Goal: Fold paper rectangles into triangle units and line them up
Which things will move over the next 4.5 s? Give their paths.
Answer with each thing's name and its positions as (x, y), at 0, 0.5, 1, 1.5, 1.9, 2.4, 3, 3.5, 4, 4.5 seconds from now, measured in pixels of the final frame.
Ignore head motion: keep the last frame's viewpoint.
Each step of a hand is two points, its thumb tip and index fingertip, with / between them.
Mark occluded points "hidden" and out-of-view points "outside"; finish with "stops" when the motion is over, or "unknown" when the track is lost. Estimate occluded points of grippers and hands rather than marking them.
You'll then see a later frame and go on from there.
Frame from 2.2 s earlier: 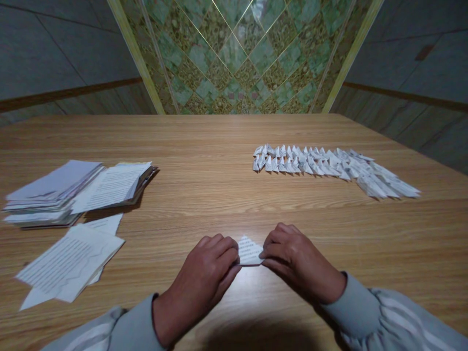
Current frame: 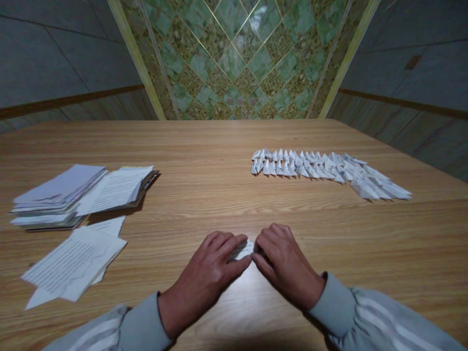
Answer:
folded printed white paper: (244, 250) (243, 250) (241, 252) (244, 242) (249, 241) (252, 248) (250, 244) (253, 248) (240, 247) (242, 244)
left hand: (242, 264)/(254, 258) (223, 271)/(240, 265) (225, 270)/(236, 262) (237, 246)/(240, 251) (244, 251)/(252, 241) (248, 252)/(250, 249) (237, 238)/(234, 241) (242, 240)/(243, 241) (250, 250)/(245, 247) (248, 250)/(245, 242)
right hand: (254, 251)/(258, 254) (258, 253)/(262, 252) (250, 257)/(244, 253) (249, 254)/(250, 248) (252, 241)/(247, 242) (247, 251)/(252, 250) (259, 238)/(263, 249) (256, 250)/(259, 260) (245, 263)/(231, 234) (249, 254)/(235, 234)

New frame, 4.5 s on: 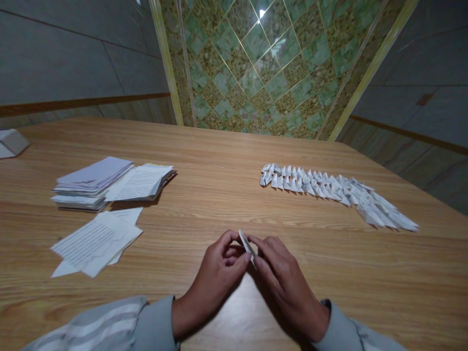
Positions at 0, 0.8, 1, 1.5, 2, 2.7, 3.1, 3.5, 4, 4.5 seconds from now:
folded printed white paper: (248, 249) (252, 248) (247, 253) (245, 259) (251, 269) (254, 260) (253, 262) (255, 265) (257, 270) (260, 261)
left hand: (253, 255)/(251, 248) (248, 256)/(251, 231) (246, 253)/(249, 234) (239, 252)/(245, 255) (249, 258)/(250, 247) (245, 249)/(252, 249) (247, 250)/(249, 255) (248, 250)/(249, 259) (253, 252)/(249, 265) (251, 252)/(250, 254)
right hand: (254, 259)/(243, 237) (255, 260)/(248, 238) (258, 260)/(249, 239) (258, 256)/(252, 247) (254, 251)/(257, 258) (259, 247)/(259, 254) (258, 249)/(258, 256) (258, 252)/(264, 263) (255, 252)/(261, 266) (261, 245)/(265, 258)

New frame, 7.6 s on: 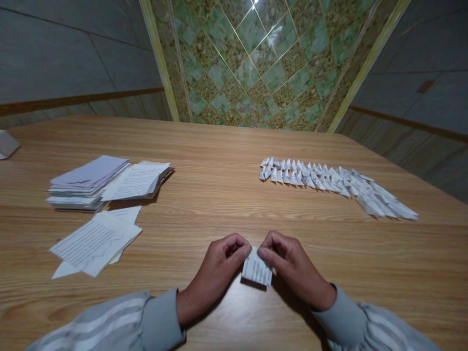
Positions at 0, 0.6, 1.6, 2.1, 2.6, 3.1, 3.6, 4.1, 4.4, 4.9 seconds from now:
folded printed white paper: (257, 267) (263, 266) (261, 256) (255, 246) (256, 254) stops
left hand: (253, 246)/(251, 258) (261, 257)/(259, 270) (260, 256)/(260, 261) (241, 240)/(253, 237) (254, 263)/(253, 259) (254, 264)/(253, 258) (247, 252)/(246, 255) (247, 249)/(244, 252) (245, 248)/(242, 249) (248, 249)/(250, 246)
right hand: (258, 249)/(264, 260) (260, 245)/(266, 258) (266, 242)/(266, 250) (263, 246)/(265, 252) (259, 264)/(264, 262) (261, 255)/(261, 259) (264, 252)/(262, 257) (262, 246)/(267, 252) (263, 248)/(268, 253) (263, 249)/(271, 250)

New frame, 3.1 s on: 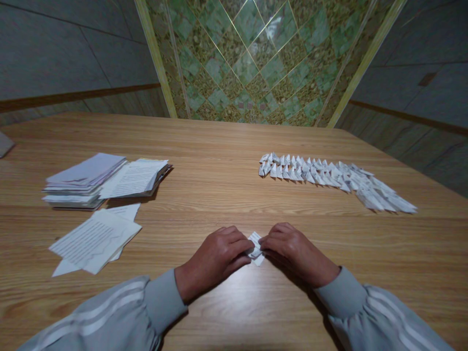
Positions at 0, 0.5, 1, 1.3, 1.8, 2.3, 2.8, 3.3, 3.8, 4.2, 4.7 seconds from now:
folded printed white paper: (256, 249) (256, 248) (256, 250) (256, 249) (257, 249) (257, 249) (258, 251) (254, 248) (260, 258) (262, 247) (262, 244)
left hand: (254, 259)/(253, 253) (247, 247)/(246, 250) (247, 245)/(244, 247) (245, 243)/(242, 244) (248, 244)/(250, 241) (249, 245)/(254, 243) (255, 246)/(263, 235) (249, 243)/(249, 242) (257, 251)/(259, 249) (257, 241)/(249, 248) (254, 241)/(253, 247)
right hand: (261, 250)/(261, 254) (264, 247)/(262, 252) (262, 242)/(267, 247) (263, 243)/(268, 248) (263, 244)/(271, 245) (267, 243)/(271, 244) (267, 244)/(268, 245) (260, 248)/(261, 245) (263, 243)/(266, 252) (255, 250)/(262, 251) (256, 247)/(261, 247)

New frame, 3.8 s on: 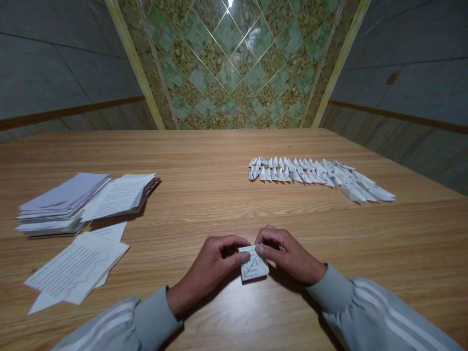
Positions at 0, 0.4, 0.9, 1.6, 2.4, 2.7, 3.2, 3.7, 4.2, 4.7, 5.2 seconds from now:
folded printed white paper: (253, 263) (254, 251) (254, 249) (250, 250) (251, 245) (251, 244) (251, 245) (252, 245) (250, 243) (249, 251) (250, 250)
left hand: (250, 256)/(252, 254) (248, 246)/(242, 255) (245, 247)/(245, 252) (246, 256)/(241, 258) (243, 249)/(240, 252) (243, 248)/(239, 250) (242, 247)/(237, 249) (250, 255)/(252, 247) (249, 248)/(250, 249) (250, 252)/(249, 258) (245, 248)/(243, 257)
right hand: (254, 247)/(259, 256) (247, 255)/(255, 256) (249, 252)/(253, 252) (249, 249)/(255, 253) (257, 245)/(259, 249) (260, 247)/(264, 249) (260, 247)/(266, 248) (258, 248)/(254, 244) (251, 248)/(255, 248) (247, 255)/(255, 256) (251, 248)/(254, 250)

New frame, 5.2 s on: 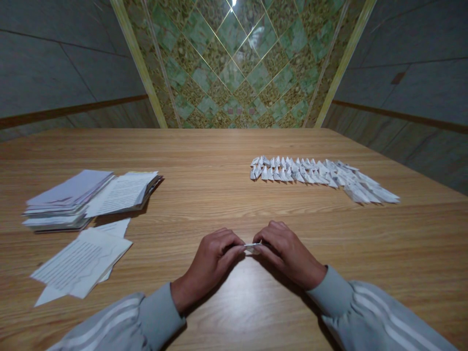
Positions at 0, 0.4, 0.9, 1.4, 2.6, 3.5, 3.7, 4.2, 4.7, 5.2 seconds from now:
folded printed white paper: (252, 249) (252, 253) (253, 248) (252, 248) (250, 235) (251, 244) (250, 249) (248, 245) (247, 254) (248, 254)
left hand: (246, 247)/(244, 256) (251, 250)/(250, 259) (246, 243)/(248, 252) (246, 241)/(241, 249) (253, 247)/(250, 251) (253, 257)/(250, 251) (252, 253)/(247, 245) (249, 245)/(244, 242) (253, 262)/(257, 234) (253, 253)/(252, 261)
right hand: (253, 247)/(255, 249) (253, 248)/(257, 257) (260, 240)/(257, 251) (261, 237)/(269, 248) (256, 237)/(244, 235) (251, 248)/(246, 241) (254, 245)/(247, 239) (257, 248)/(243, 241) (248, 250)/(248, 254) (252, 248)/(253, 257)

